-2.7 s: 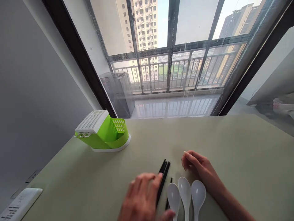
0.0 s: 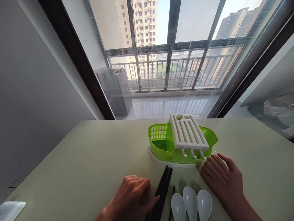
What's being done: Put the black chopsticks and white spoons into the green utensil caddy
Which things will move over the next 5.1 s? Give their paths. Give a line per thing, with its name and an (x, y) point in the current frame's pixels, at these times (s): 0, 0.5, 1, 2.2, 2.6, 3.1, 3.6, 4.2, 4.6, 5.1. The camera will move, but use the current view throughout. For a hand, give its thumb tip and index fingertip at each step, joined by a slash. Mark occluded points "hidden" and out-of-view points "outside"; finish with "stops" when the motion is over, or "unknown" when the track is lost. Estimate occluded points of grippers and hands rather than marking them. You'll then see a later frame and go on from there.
pair of black chopsticks: (158, 192) (158, 192) (158, 192) (158, 190) (156, 190) (152, 192) (119, 164) (120, 163) (140, 179) (146, 205)
left hand: (152, 195)/(145, 198) (151, 200)/(144, 196) (151, 198)/(144, 196) (149, 197)/(145, 197) (148, 195)/(148, 195) (146, 195)/(145, 193) (126, 162)/(124, 161) (126, 160)/(125, 158) (139, 179)/(144, 176) (156, 195)/(157, 202)
right hand: (217, 155)/(228, 171) (216, 155)/(225, 169) (215, 154)/(225, 169) (216, 155)/(225, 167) (216, 155)/(225, 167) (217, 155)/(225, 167) (217, 156)/(225, 166) (220, 157)/(227, 169) (172, 199)/(167, 179) (141, 206)/outside

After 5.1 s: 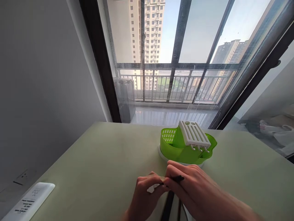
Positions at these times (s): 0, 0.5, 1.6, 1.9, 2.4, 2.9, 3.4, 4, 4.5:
pair of black chopsticks: (164, 184) (160, 178) (178, 120) (174, 127) stops
pair of black chopsticks: (168, 206) (168, 206) (168, 206) (168, 206) (168, 206) (168, 206) (168, 206) (170, 195) (156, 198)
left hand: (169, 183)/(169, 190) (161, 181)/(163, 187) (136, 157)/(144, 166) (138, 158)/(144, 168) (137, 159)/(143, 168) (137, 159)/(142, 170) (152, 167)/(150, 179) (154, 169)/(151, 181) (156, 172)/(153, 183)
right hand: (165, 176)/(174, 192) (159, 175)/(165, 187) (177, 108)/(178, 116) (172, 115)/(174, 122) (173, 114)/(175, 122) (174, 113)/(176, 114) (174, 173)/(172, 179) (180, 177)/(180, 184) (171, 176)/(174, 183)

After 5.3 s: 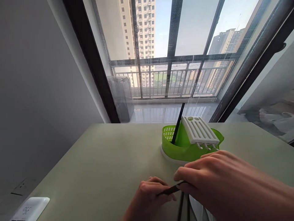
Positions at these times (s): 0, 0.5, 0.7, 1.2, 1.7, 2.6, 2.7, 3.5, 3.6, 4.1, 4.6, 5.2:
pair of black chopsticks: (169, 191) (170, 187) (177, 157) (181, 118) (174, 125) stops
pair of black chopsticks: (184, 207) (184, 207) (184, 207) (184, 207) (184, 207) (184, 207) (180, 203) (160, 171) (157, 168) (167, 182) (170, 183) (188, 107)
left hand: (177, 195)/(179, 203) (174, 194)/(178, 201) (169, 195)/(168, 175) (154, 170)/(150, 168) (155, 170)/(154, 175) (173, 206)/(175, 204) (169, 204)/(172, 200) (151, 178)/(156, 185) (150, 179)/(156, 188) (164, 194)/(171, 203) (168, 193)/(175, 200) (146, 168)/(153, 175)
right hand: (196, 189)/(196, 200) (168, 179)/(178, 193) (186, 147)/(186, 149) (185, 106)/(189, 112) (176, 110)/(177, 108) (177, 178)/(188, 189) (178, 176)/(189, 188) (176, 157)/(175, 157) (173, 156)/(167, 142) (160, 179)/(165, 196) (168, 174)/(173, 189) (194, 92)/(193, 106)

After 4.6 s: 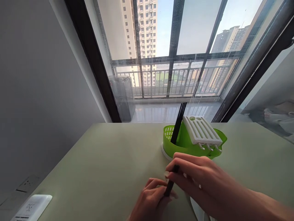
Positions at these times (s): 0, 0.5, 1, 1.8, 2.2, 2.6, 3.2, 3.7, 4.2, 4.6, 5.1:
pair of black chopsticks: (170, 184) (190, 107) (173, 125) (176, 124) stops
white spoon: (197, 209) (197, 209) (197, 209) (197, 209) (189, 209) (180, 212) (165, 182) (176, 130) (181, 137) (177, 140) (182, 146)
left hand: (169, 193)/(176, 200) (147, 167)/(154, 175) (151, 169)/(156, 177) (154, 172)/(159, 180) (155, 173)/(160, 180) (156, 174)/(161, 180) (163, 182)/(167, 195) (136, 161)/(145, 162) (140, 162)/(149, 168) (139, 163)/(152, 172) (142, 165)/(156, 175)
right hand: (169, 174)/(173, 189) (196, 92)/(195, 105) (173, 111)/(174, 114) (198, 196)/(189, 192) (191, 197)/(185, 198) (187, 204)/(184, 205) (179, 182)/(180, 188) (185, 134)/(178, 128) (189, 136)/(181, 136) (185, 137)/(178, 138) (190, 146)/(182, 145)

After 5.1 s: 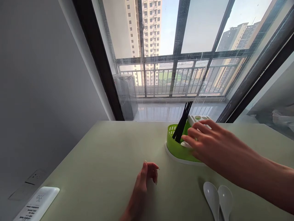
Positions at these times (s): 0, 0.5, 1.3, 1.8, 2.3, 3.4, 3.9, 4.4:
white spoon: (226, 202) (226, 202) hidden hidden (198, 150) hidden (174, 138) (174, 138)
left hand: (145, 162)/(159, 172) (148, 164)/(161, 174) (151, 166)/(164, 179) (154, 168)/(165, 181) (156, 168)/(166, 181) (168, 178)/(168, 186) stops
right hand: (194, 145)/(186, 144) (230, 196)/(200, 184) (227, 212)/(227, 217) unknown

